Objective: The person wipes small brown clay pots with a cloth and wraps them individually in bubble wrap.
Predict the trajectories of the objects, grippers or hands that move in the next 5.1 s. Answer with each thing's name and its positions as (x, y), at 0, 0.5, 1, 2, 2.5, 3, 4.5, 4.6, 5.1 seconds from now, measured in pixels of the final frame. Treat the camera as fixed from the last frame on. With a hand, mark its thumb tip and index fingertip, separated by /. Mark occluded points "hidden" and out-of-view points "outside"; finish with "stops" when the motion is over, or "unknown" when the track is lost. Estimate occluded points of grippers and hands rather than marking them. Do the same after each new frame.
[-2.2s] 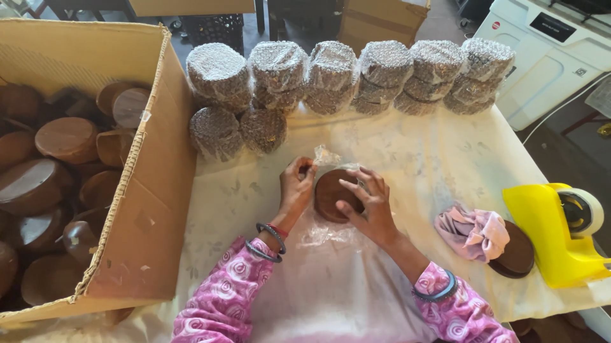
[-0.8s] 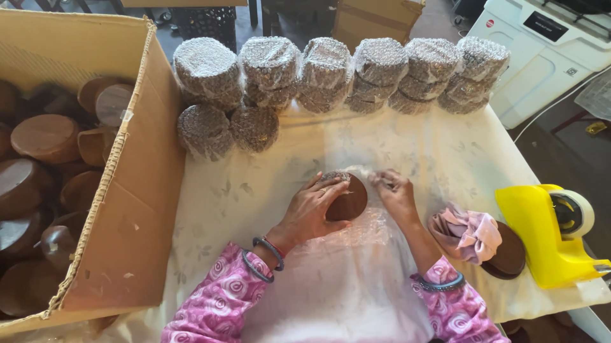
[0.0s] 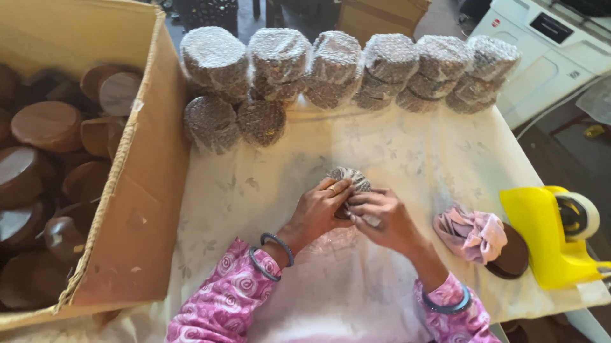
bubble wrap sheet: (344, 200) (349, 201) (348, 200) (339, 204) (332, 203) (339, 202) (342, 198) stops
left hand: (351, 222)/(351, 185) (354, 222)/(351, 188) (363, 228)/(346, 189) (340, 191)/(332, 172) (309, 205)/(301, 176) (326, 187)/(326, 184) (341, 202)/(340, 199) stops
right hand: (359, 214)/(357, 208) (390, 217)/(391, 203) (366, 182)/(362, 181) (351, 186)/(348, 166) (349, 187)/(346, 166) (348, 186)/(347, 165) (341, 196)/(332, 183) (343, 194)/(333, 183) (354, 219)/(340, 184)

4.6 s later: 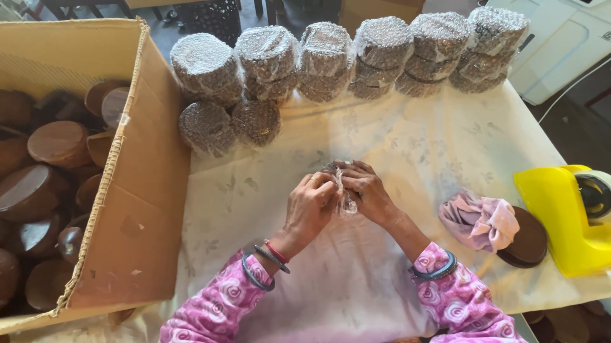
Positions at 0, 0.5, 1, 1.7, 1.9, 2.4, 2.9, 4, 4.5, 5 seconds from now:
left hand: (338, 194)/(335, 191) (338, 193)/(333, 191) (298, 192)/(296, 180) (320, 195)/(330, 187) (324, 195)/(331, 186) (334, 201)/(328, 192) (337, 196)/(333, 188) (345, 197)/(333, 170) (348, 197)/(339, 161) (348, 198)/(342, 172)
right hand: (343, 187)/(332, 177) (352, 213)/(338, 178) (341, 196)/(337, 173) (340, 198)/(338, 157) (343, 197)/(331, 163) (344, 195)/(333, 170) (345, 193)/(343, 153) (344, 180)/(348, 180) (344, 173)/(348, 157) (353, 177)/(352, 153)

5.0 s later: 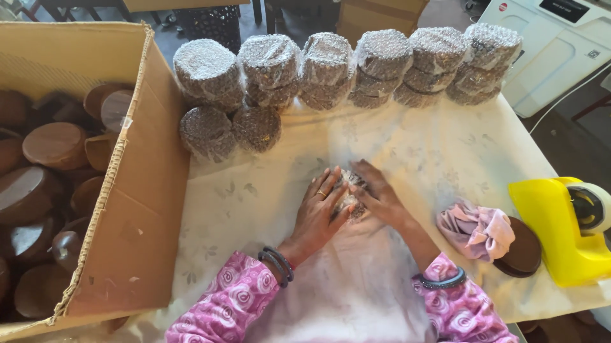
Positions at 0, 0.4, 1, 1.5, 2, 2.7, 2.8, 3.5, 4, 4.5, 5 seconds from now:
left hand: (350, 208)/(344, 182) (352, 208)/(321, 166) (348, 207)/(326, 176) (349, 206)/(336, 178) (350, 198)/(338, 159) (336, 200)/(337, 180) (335, 197)/(336, 182) (349, 198)/(344, 187) (350, 199)/(353, 188) (352, 200)/(354, 189) (358, 208)/(354, 189)
right hand: (354, 187)/(353, 163) (354, 193)/(341, 179) (355, 189)/(349, 185) (347, 188)/(352, 165) (352, 188)/(353, 164) (353, 190)/(343, 182) (352, 190)/(342, 182) (351, 187)/(346, 178) (357, 179)/(351, 166) (373, 190)/(366, 175) (363, 186)/(357, 179)

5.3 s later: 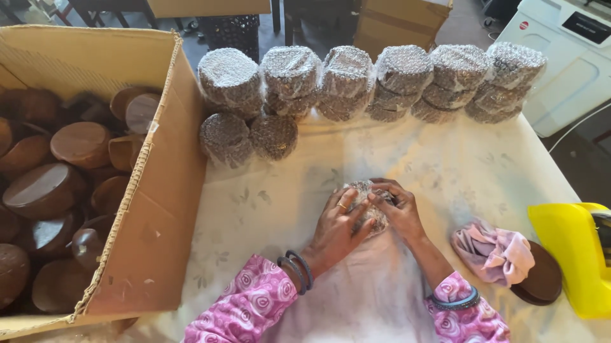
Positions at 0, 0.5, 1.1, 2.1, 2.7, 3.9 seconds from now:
left hand: (371, 222)/(368, 200) (370, 221)/(365, 200) (369, 220)/(366, 198) (364, 219)/(354, 199) (364, 218)/(358, 207) (364, 221)/(358, 210)
right hand: (372, 197)/(370, 188) (369, 195)/(368, 189) (375, 202)/(354, 185) (372, 202)/(355, 197) (371, 198)/(364, 186) (555, 275)/(560, 262)

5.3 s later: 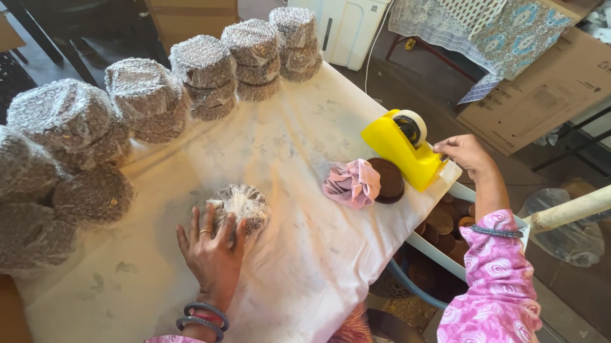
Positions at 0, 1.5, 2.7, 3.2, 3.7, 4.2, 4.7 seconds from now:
piece of clear tape: (434, 150) hidden (237, 184) (224, 191) (219, 197) hidden hidden
right hand: (436, 148)/(433, 149) (381, 173)/(378, 172) (237, 185)/(238, 174) (224, 188)/(250, 184) (231, 191)/(206, 187) (263, 187)/(241, 187) (329, 183)/(320, 172)

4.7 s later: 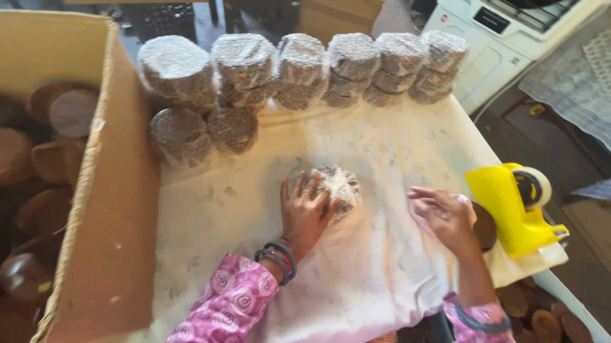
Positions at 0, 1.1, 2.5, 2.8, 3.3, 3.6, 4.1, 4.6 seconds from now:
piece of clear tape: hidden (544, 213) (361, 204) (329, 192) (342, 181) (337, 179) hidden hidden
left hand: (335, 200)/(328, 192) (335, 205)/(329, 195) (343, 207)/(328, 182) (343, 207)/(318, 166) (340, 206)/(331, 186) (340, 205)/(330, 187) (340, 203)/(314, 168) (318, 183)/(323, 149)
right hand: (419, 204)/(414, 191) (551, 218)/(549, 221) (368, 209)/(372, 204) (329, 191)/(336, 186) (343, 184)/(344, 176) (339, 183)/(343, 170) (350, 177)/(350, 167) (353, 192)/(346, 188)

